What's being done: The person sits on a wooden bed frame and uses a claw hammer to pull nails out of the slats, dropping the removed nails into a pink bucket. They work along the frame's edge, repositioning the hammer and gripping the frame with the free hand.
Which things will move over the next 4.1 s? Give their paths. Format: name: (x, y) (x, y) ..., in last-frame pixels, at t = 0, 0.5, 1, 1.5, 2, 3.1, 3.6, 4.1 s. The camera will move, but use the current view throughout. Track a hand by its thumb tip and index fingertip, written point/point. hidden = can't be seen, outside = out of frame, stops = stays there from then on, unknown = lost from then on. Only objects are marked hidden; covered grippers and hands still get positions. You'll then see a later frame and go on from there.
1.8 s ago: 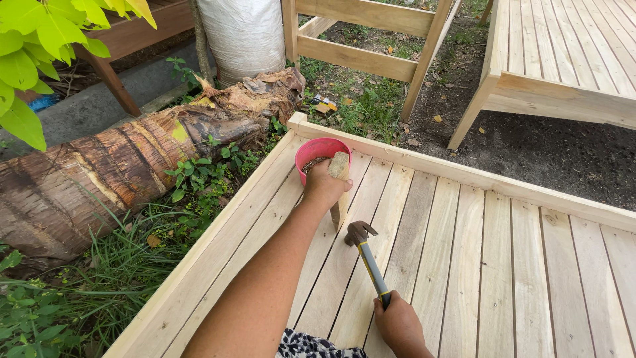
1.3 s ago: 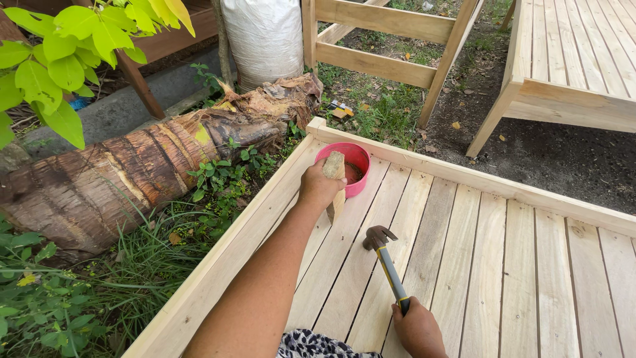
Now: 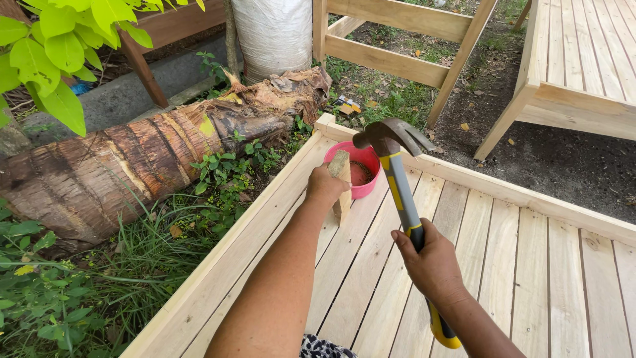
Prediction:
claw hammer with grey and yellow handle: (402, 197) (387, 200) (392, 205) (384, 203) (386, 204) (378, 267) (375, 265) (382, 251)
right hand: (395, 235)/(410, 243) (389, 239)/(407, 246) (389, 243)/(406, 250) (382, 243)/(397, 251) (386, 241)/(400, 250) (384, 303)/(399, 315) (381, 301)/(396, 310) (381, 284)/(392, 298)

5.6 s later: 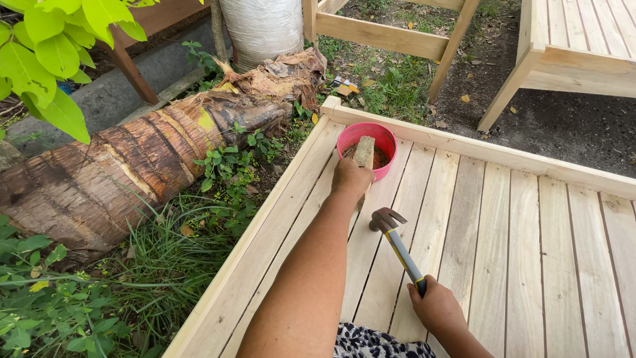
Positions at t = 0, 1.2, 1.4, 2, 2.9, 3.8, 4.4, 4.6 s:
claw hammer with grey and yellow handle: (401, 253) (386, 233) (390, 232) (400, 222) (392, 234) (389, 239) stops
wooden wedge block: (365, 166) (353, 172) (353, 170) (348, 168) (352, 169) (352, 170) (344, 180) (361, 171)
left hand: (371, 175)/(362, 163) (357, 177)/(347, 155) (358, 176)/(346, 153) (352, 172)/(343, 152) (356, 173)/(346, 153) (357, 174)/(346, 154) (349, 187)/(336, 155) (366, 188)/(357, 153)
right hand: (409, 286)/(423, 296) (388, 256)/(398, 260) (391, 254)/(400, 255) (401, 249)/(412, 253) (400, 258)/(411, 261) (397, 261)/(409, 265) (395, 268)/(408, 274) (395, 268)/(407, 274)

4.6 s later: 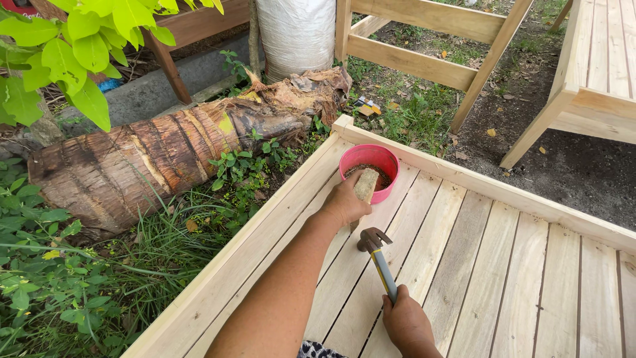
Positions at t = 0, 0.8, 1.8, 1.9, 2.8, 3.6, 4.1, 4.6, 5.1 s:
claw hammer with grey and yellow handle: (383, 268) (382, 269) (382, 268) (383, 268) (386, 268) (409, 184) (388, 188) (388, 197) (387, 194)
wooden wedge block: (364, 192) (390, 163) (333, 173) (333, 177) (343, 188) (354, 189) (354, 190) (356, 195) (356, 197)
left hand: (366, 210)/(363, 173) (392, 185)/(386, 158) (341, 167)/(334, 145) (341, 175)/(333, 148) (344, 184)/(336, 160) (359, 190)/(350, 172) (358, 193)/(349, 178) stops
right hand: (385, 296)/(398, 304) (386, 298)/(399, 303) (385, 296)/(398, 304) (387, 296)/(399, 305) (388, 297)/(400, 305) (397, 212)/(411, 219) (384, 219)/(398, 225) (382, 226)/(398, 230) (384, 224)/(400, 229)

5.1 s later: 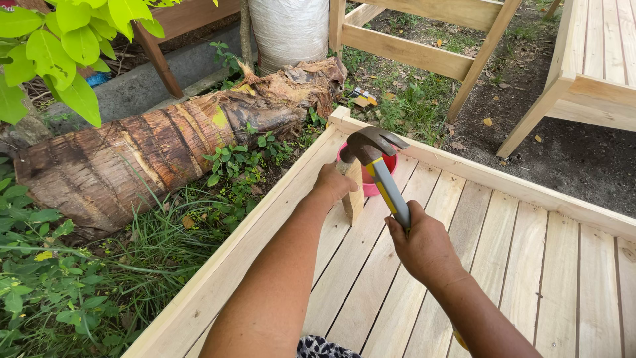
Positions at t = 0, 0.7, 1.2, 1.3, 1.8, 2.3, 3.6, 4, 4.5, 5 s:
claw hammer with grey and yellow handle: (387, 187) (388, 257) (367, 264) (358, 266) (403, 237) (380, 186) (364, 244) (364, 247) (365, 247) (362, 243)
wooden wedge block: (354, 190) (348, 182) (347, 183) (349, 184) (354, 184) (355, 189) (359, 175) stops
right hand: (384, 217)/(400, 222) (385, 284)/(398, 291) (370, 293)/(381, 302) (362, 293)/(377, 295) (396, 262)/(407, 271) (380, 217)/(398, 221) (366, 270)/(380, 276) (367, 273)/(382, 279) (370, 273)/(384, 279) (366, 269)/(381, 273)

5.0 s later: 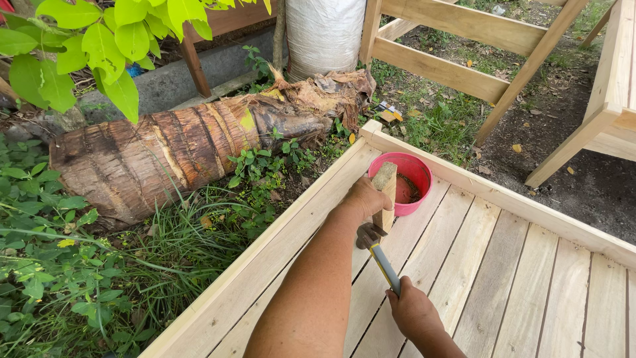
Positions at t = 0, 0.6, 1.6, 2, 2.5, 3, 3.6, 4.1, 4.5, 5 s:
claw hammer with grey and yellow handle: (383, 263) (382, 263) (377, 275) (373, 273) (382, 300) (375, 279) (378, 271) (383, 270) (385, 255) (391, 262)
wooden wedge block: (386, 195) (387, 194) (400, 199) (375, 207) (425, 167) (434, 174) (337, 160) (325, 182) (319, 174) (349, 185)
left hand: (389, 208)/(373, 191) (391, 206)/(374, 187) (403, 217)/(402, 183) (381, 218)/(375, 183) (427, 184)/(420, 171) (435, 196)/(425, 177) (346, 175)/(334, 163) (336, 178)/(324, 165) (328, 171)/(318, 158) (353, 179)/(345, 169)
right hand: (386, 290)/(400, 297) (385, 288)/(398, 293) (379, 303)/(393, 312) (376, 305)/(388, 314) (377, 308)/(389, 313) (378, 306)/(389, 314) (382, 303)/(394, 309) (384, 300)/(397, 307) (386, 282)/(399, 288) (388, 304)/(404, 305)

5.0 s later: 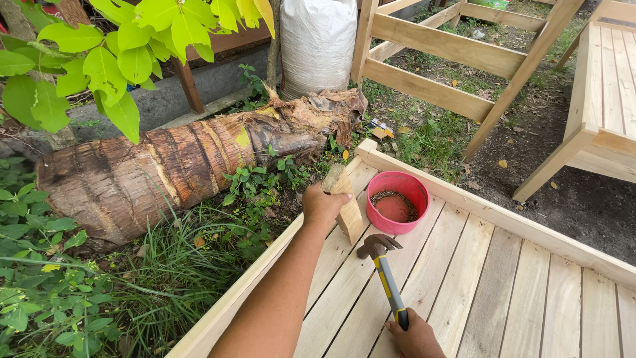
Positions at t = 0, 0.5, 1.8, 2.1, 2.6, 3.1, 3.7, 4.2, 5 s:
claw hammer with grey and yellow handle: (388, 279) (387, 281) (408, 240) (417, 198) (397, 207) (392, 220) (399, 235) (385, 283) (359, 260)
wooden wedge block: (346, 203) (351, 192) (354, 206) (352, 205) (352, 207) (353, 210) (353, 212) (354, 209) (360, 205)
left hand: (350, 197)/(341, 187) (359, 192)/(350, 179) (358, 200)/(349, 191) (357, 201)/(349, 191) (357, 203)/(348, 193) (359, 207)/(350, 195) (356, 208)/(355, 182) (348, 186)/(366, 164) (355, 186)/(370, 166)
right hand: (386, 323)/(402, 323) (386, 328)/(402, 318) (399, 280)/(411, 284) (407, 242)/(422, 245) (394, 252)/(410, 253) (392, 263)/(408, 266) (395, 276)/(410, 282) (386, 324)/(402, 330) (362, 298)/(377, 302)

